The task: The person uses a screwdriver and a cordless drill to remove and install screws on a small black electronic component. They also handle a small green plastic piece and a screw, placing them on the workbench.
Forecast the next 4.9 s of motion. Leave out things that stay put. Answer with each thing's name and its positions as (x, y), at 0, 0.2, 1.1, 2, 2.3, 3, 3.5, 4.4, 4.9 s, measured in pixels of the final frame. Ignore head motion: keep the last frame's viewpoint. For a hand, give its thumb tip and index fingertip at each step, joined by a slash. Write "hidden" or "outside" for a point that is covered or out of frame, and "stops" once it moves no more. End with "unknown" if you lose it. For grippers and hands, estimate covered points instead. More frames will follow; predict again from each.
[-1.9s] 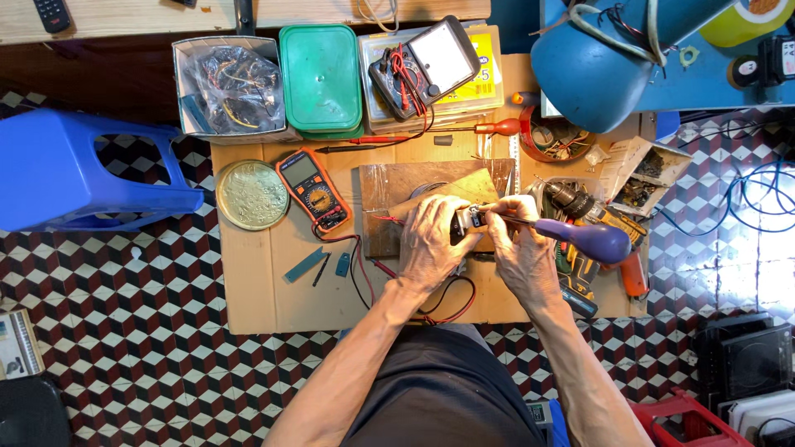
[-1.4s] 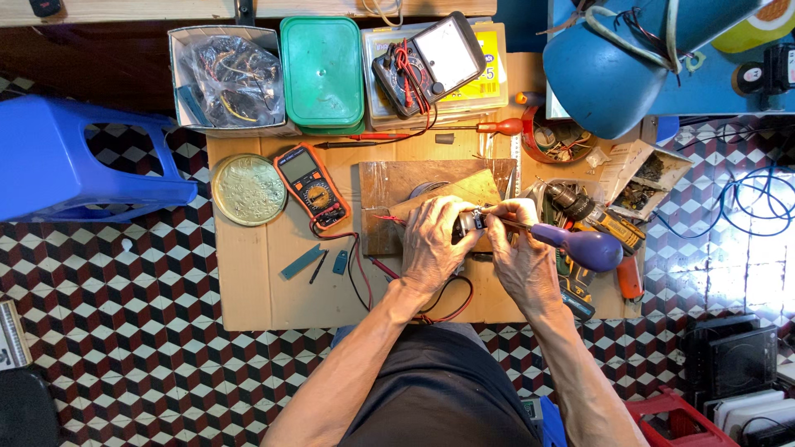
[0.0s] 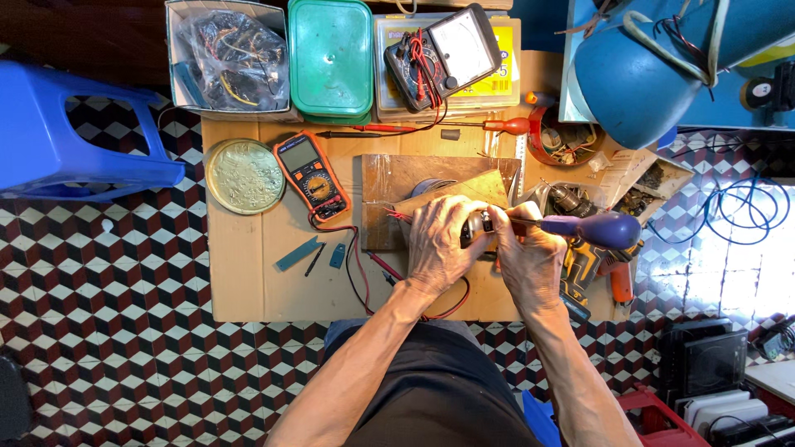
purple-handled screwdriver: (574, 227) (556, 233) (571, 307) (503, 357) (501, 340) (490, 357) (501, 393) (471, 388) (461, 383)
small black motor component with wires: (461, 227) (448, 227) (475, 271) (431, 310) (423, 302) (416, 308) (416, 330) (402, 334) (393, 337)
left hand: (486, 232)/(479, 204) (474, 231)/(468, 206) (504, 270)/(503, 257) (465, 315)/(453, 292) (457, 308)/(445, 282) (452, 317)/(439, 292) (454, 340)/(440, 312) (439, 341)/(426, 316) (426, 342)/(414, 317)
right hand: (492, 213)/(502, 218) (478, 214)/(488, 216) (581, 346)/(580, 303) (492, 368)/(514, 356) (490, 357)/(514, 331) (469, 369)/(497, 351) (474, 396)/(513, 380) (463, 392)/(502, 380) (440, 386)/(484, 370)

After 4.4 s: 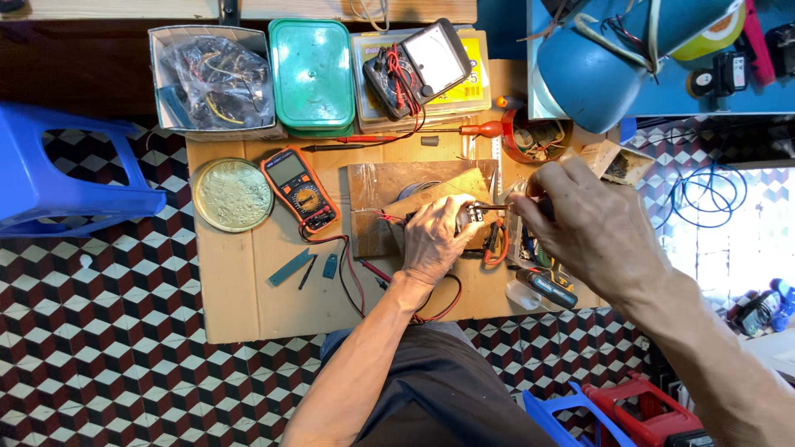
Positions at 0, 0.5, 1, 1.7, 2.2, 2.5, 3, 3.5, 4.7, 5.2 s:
purple-handled screwdriver: (522, 206) (511, 216) (511, 229) (485, 235) (480, 266) (448, 276) (454, 263) (436, 262) (376, 317) (447, 340)
small black motor component with wires: (450, 220) (444, 222) (439, 231) (431, 233) (426, 243) (420, 248) (419, 246) (409, 246) (370, 281) (400, 285)
left hand: (479, 222)/(468, 200) (469, 226)/(458, 203) (465, 240)/(453, 217) (453, 241)/(442, 218) (444, 256)/(433, 233) (441, 265)/(427, 241) (437, 263)/(424, 238) (425, 262)/(412, 239) (369, 306)/(356, 283) (412, 315)/(396, 291)
right hand: (517, 207)/(544, 196) (496, 221)/(526, 205) (496, 243)/(526, 226) (475, 243)/(510, 236) (460, 276)/(496, 268) (434, 282)/(461, 266) (451, 273)/(476, 257) (440, 279)/(456, 261) (379, 326)/(416, 323) (420, 345)/(474, 354)

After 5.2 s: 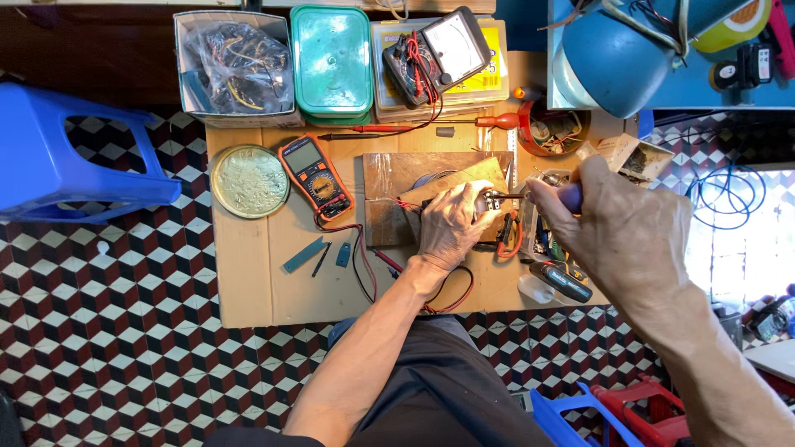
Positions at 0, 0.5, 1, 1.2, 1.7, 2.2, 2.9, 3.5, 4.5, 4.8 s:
purple-handled screwdriver: (559, 196) (650, 144) (565, 189) (552, 199) (554, 196) (556, 167) (690, 254) (682, 314) (629, 271) (629, 229)
small black motor component with wires: (466, 206) (482, 179) (473, 205) stops
left hand: (496, 211)/(485, 185) (516, 162)/(502, 132) (447, 107)/(451, 96) (436, 129)/(439, 120) (458, 129)/(454, 123) (452, 133)/(448, 124) (505, 251)/(509, 245) (536, 267)/(540, 274) (531, 241)/(541, 250) (525, 223)/(522, 227)
right hand: (533, 202)/(584, 208) (680, 149)/(688, 150) (580, 197)/(577, 195) (566, 204)/(562, 203) (569, 202)/(566, 202) (558, 173)/(569, 157) (635, 233)/(618, 231) (618, 301)/(621, 290) (566, 268)/(563, 256) (559, 231)/(555, 222)

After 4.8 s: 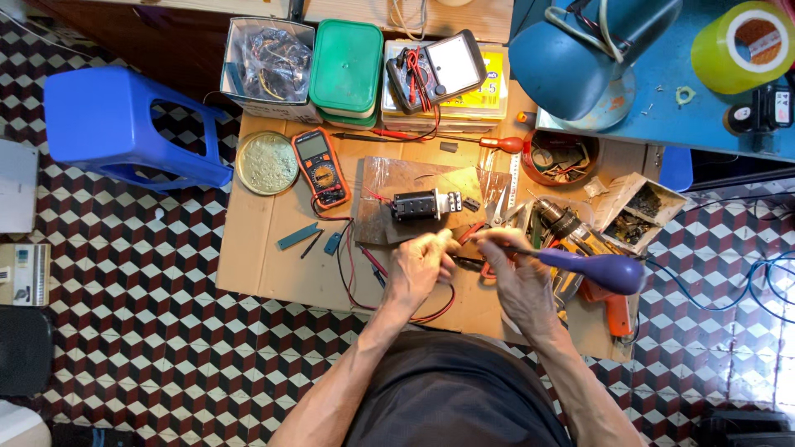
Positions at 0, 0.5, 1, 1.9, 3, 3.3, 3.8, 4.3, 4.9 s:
purple-handled screwdriver: (565, 261) (545, 216) (521, 207) (499, 203) (478, 226) (494, 219) (484, 232) (482, 233) (492, 228)
small black motor component with wires: (424, 205) (429, 208) (427, 206) (425, 213) (436, 218) (438, 220) stops
left hand: (449, 235)/(454, 244) (451, 215)/(446, 189) (448, 213)/(441, 185) (454, 217)/(447, 192) (460, 230)/(453, 201) (459, 232)/(454, 205) stops
right hand: (483, 250)/(483, 240) (470, 209)/(472, 199) (457, 208)/(460, 193) (446, 205)/(450, 199) (468, 248)/(469, 203) (484, 241)/(498, 206) (476, 251)/(485, 212) (465, 246)/(477, 217) (475, 227)/(498, 204)

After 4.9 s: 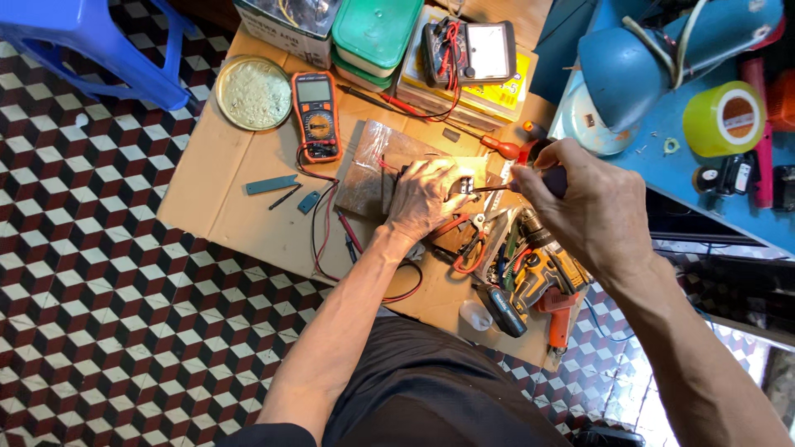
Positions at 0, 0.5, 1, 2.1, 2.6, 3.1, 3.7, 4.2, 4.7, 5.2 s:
purple-handled screwdriver: (532, 184) (535, 179) (530, 183) (529, 178) (522, 185) (523, 192) (525, 188) (566, 215) (514, 242) (525, 261)
small black motor component with wires: (442, 187) (439, 189) (440, 189) (440, 190) (440, 189) (436, 192) (435, 192) (430, 178) stops
left hand: (468, 199)/(467, 173) (466, 197)/(454, 166) (465, 198)/(457, 168) (468, 196)/(457, 164) (469, 197)/(457, 163) (467, 198)/(455, 165) (467, 200)/(460, 174) (426, 123)/(428, 114) (459, 126)/(453, 131) (464, 136)/(466, 134)
right hand: (516, 179)/(543, 162) (519, 191)/(549, 171) (522, 196)/(538, 161) (523, 192)/(540, 169) (517, 190)/(529, 166) (511, 196)/(527, 174) (510, 197)/(539, 180) (576, 220)/(590, 219) (522, 251)/(532, 253) (531, 270)/(541, 273)

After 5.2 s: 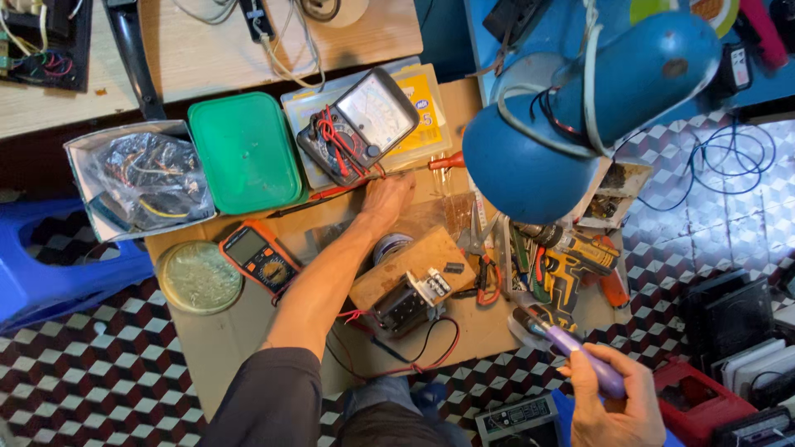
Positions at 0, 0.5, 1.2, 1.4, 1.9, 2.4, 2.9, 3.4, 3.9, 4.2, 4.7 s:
purple-handled screwdriver: (565, 343) (733, 414) (632, 392) (626, 393) (622, 391) outside (589, 353) (538, 290) (527, 288) (519, 295) (515, 299)
left hand: (413, 186)/(414, 181) (357, 269)/(364, 254) (443, 380)/(458, 376) (454, 371)/(470, 371) (469, 365)/(487, 368) (464, 358)/(479, 352) (447, 332)/(472, 329) (442, 299)/(423, 274) (437, 294)/(422, 274) stops
right hand: (579, 355)/(592, 351) (767, 393)/(758, 382) (539, 391)/(519, 378) (529, 391)/(517, 377) (526, 388)/(526, 373) (497, 403)/(503, 397) (484, 343)/(477, 330) (456, 299)/(457, 285) (453, 294)/(452, 281) (449, 298)/(452, 283) (448, 299)/(450, 284)

